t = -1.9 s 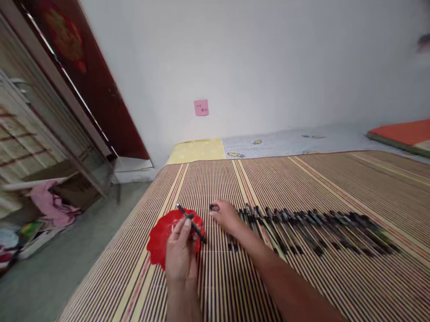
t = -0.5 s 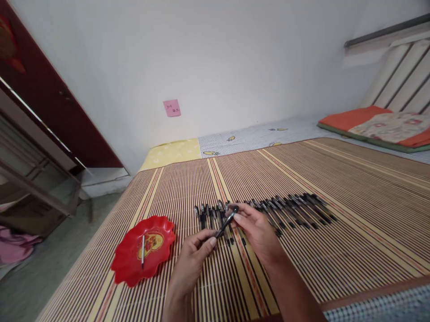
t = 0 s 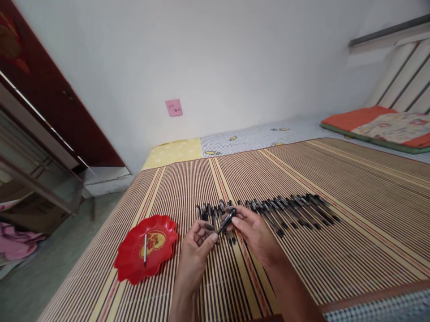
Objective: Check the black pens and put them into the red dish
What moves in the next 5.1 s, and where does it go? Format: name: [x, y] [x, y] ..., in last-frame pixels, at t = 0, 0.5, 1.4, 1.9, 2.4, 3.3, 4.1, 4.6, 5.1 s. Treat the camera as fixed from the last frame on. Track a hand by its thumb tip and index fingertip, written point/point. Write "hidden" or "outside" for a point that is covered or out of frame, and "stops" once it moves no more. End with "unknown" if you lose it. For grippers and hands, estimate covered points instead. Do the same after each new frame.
black pen: [224, 225] [228, 225] [244, 224] [250, 223] [245, 224] [173, 216] [167, 228] stops
left hand: [218, 232]/[211, 230] [223, 239]/[225, 248] [241, 246]/[230, 249] [247, 249]/[232, 250] [243, 241]/[239, 245] [181, 230]/[178, 228] [168, 230]/[166, 225] [200, 234]/[199, 231] [196, 237]/[194, 235]
right hand: [231, 218]/[225, 210] [233, 217]/[229, 210] [255, 202]/[255, 208] [263, 199]/[261, 203] [251, 207]/[252, 212] [239, 211]/[237, 215] [237, 212]/[234, 217] [241, 209]/[240, 215] [242, 209]/[240, 215]

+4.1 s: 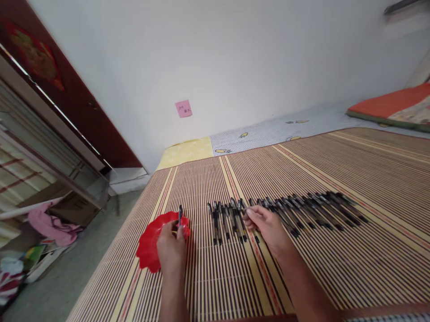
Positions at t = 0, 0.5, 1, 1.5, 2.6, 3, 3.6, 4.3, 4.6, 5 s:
black pen: [214, 230] [214, 230] [213, 228] [215, 225] [215, 227] [230, 225] [267, 229] [269, 228] [274, 228] [299, 222]
pen refill with tip: hidden hidden hidden hidden hidden hidden [252, 220] [272, 204] [273, 205] [259, 212]
left hand: [181, 225]/[180, 221] [211, 230]/[210, 227] [207, 232]/[205, 231] [209, 228]/[206, 226] [208, 234]/[208, 239] [225, 228]/[225, 229] [250, 239]/[246, 240] [236, 235]/[241, 239] [238, 235]/[240, 236] [238, 233]/[247, 242]
right hand: [246, 209]/[244, 214] [251, 206]/[250, 213] [252, 206]/[250, 213] [251, 206]/[250, 212] [250, 207]/[247, 212] [248, 205]/[245, 211] [257, 203]/[251, 204] [292, 189]/[287, 192] [292, 190]/[285, 191] [264, 201]/[256, 200]

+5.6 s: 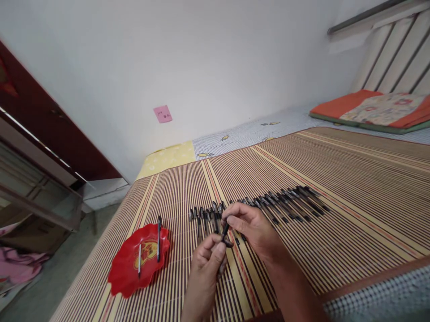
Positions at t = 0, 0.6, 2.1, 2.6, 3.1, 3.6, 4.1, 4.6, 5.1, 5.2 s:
black pen: [222, 239] [226, 234] [223, 236] [139, 240] [138, 242] [158, 236] [202, 230] [203, 231] [163, 233] [155, 235]
pen cap: [191, 215] [191, 215] [191, 215] [191, 215] [189, 219] [187, 223] [218, 205] [208, 215] hidden hidden
left hand: [226, 242]/[226, 247] [232, 240]/[231, 248] [230, 238]/[232, 249] [134, 241]/[142, 243] [133, 243]/[137, 242] [155, 239]/[158, 236] [198, 239]/[198, 236] [200, 239]/[200, 235] [161, 239]/[162, 236] [151, 243]/[151, 241]
right hand: [227, 217]/[224, 220] [230, 213]/[229, 214] [225, 212]/[223, 217] [209, 217]/[204, 213] [185, 215]/[186, 214] [185, 228]/[182, 227] [218, 205]/[219, 202] [208, 219]/[208, 216] [212, 212]/[213, 208] [214, 212]/[215, 209]

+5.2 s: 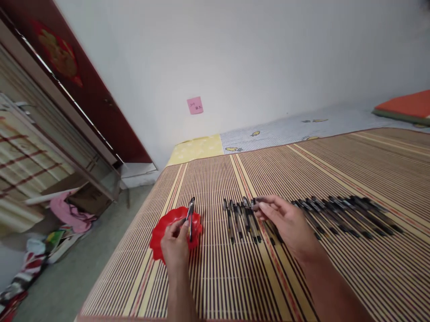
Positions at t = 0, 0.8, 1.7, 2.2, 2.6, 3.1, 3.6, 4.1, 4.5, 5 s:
black pen: [188, 216] [197, 220] [192, 221] stops
black pen: [230, 227] [230, 227] [230, 227] [230, 227] [230, 227] [230, 222] [207, 213] [201, 211] [204, 213] [204, 214]
left hand: [187, 221]/[185, 220] [194, 222]/[193, 221] [187, 224]/[187, 223] [192, 218]/[188, 214] [229, 227]/[226, 225] [229, 232]/[229, 230] [212, 218]/[213, 218] [206, 217]/[206, 215] [208, 219]/[209, 219] [209, 218]/[208, 221]
right hand: [259, 203]/[256, 201] [259, 202]/[257, 203] [258, 203]/[256, 204] [261, 201]/[258, 203] [264, 198]/[261, 200] [268, 198]/[264, 199] [247, 206]/[244, 207] [225, 205]/[226, 205] [228, 214]/[225, 215] [223, 215]/[222, 215]

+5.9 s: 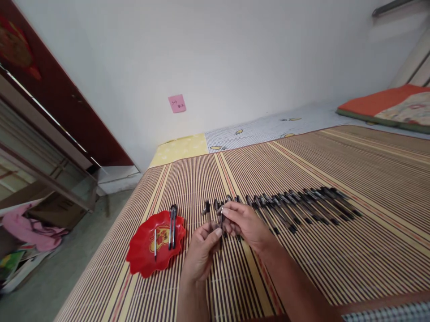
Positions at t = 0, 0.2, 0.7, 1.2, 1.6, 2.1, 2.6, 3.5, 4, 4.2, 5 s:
black pen: [210, 220] [209, 219] [225, 220] [230, 223] [228, 229] [231, 229] [232, 228] [246, 220] [244, 220] [246, 219] [250, 214]
pen refill with tip: [221, 224] [221, 220] [260, 190] [259, 194] [262, 197] [276, 196] [273, 196] hidden hidden hidden hidden
left hand: [223, 228]/[223, 230] [223, 228]/[224, 223] [220, 222]/[227, 236] [224, 226]/[231, 228] [227, 228]/[232, 224] [227, 230]/[232, 224] [227, 231]/[233, 225] [239, 228]/[248, 235] [242, 226]/[247, 228] stops
right hand: [221, 209]/[222, 217] [222, 212]/[221, 216] [282, 177]/[278, 178] [280, 178]/[275, 181] [284, 178]/[282, 179] [301, 179]/[294, 178] [297, 179]/[292, 179] [247, 204]/[245, 207] [248, 201]/[249, 200] [251, 199]/[245, 196] [248, 196]/[246, 200]

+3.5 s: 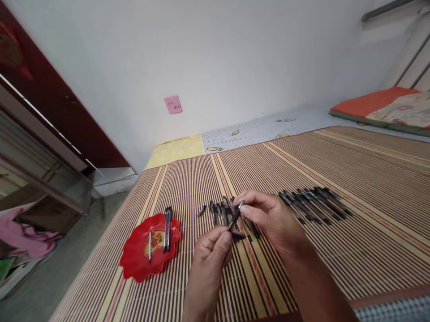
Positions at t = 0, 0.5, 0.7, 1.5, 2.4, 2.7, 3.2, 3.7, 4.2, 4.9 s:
black pen: [230, 226] [230, 225] [231, 224] [231, 220] [158, 222] [150, 225] [189, 224] [214, 225] [215, 227] [218, 231]
pen cap: [202, 211] [202, 211] [202, 211] [202, 211] [202, 211] [199, 212] [229, 209] [242, 207] [247, 208] [233, 220]
left hand: [231, 231]/[241, 237] [234, 229]/[240, 230] [234, 229]/[240, 230] [234, 226]/[239, 229] [157, 227]/[165, 235] [147, 228]/[153, 229] [187, 228]/[188, 226] [209, 231]/[210, 229] [208, 234]/[209, 230] [214, 236]/[215, 232]
right hand: [239, 207]/[237, 210] [240, 204]/[242, 203] [243, 201]/[238, 198] [240, 199]/[238, 202] [209, 206]/[205, 205] [202, 211]/[199, 214] [226, 212]/[226, 204] [238, 209]/[236, 205] [244, 211]/[240, 207] [229, 226]/[226, 224]

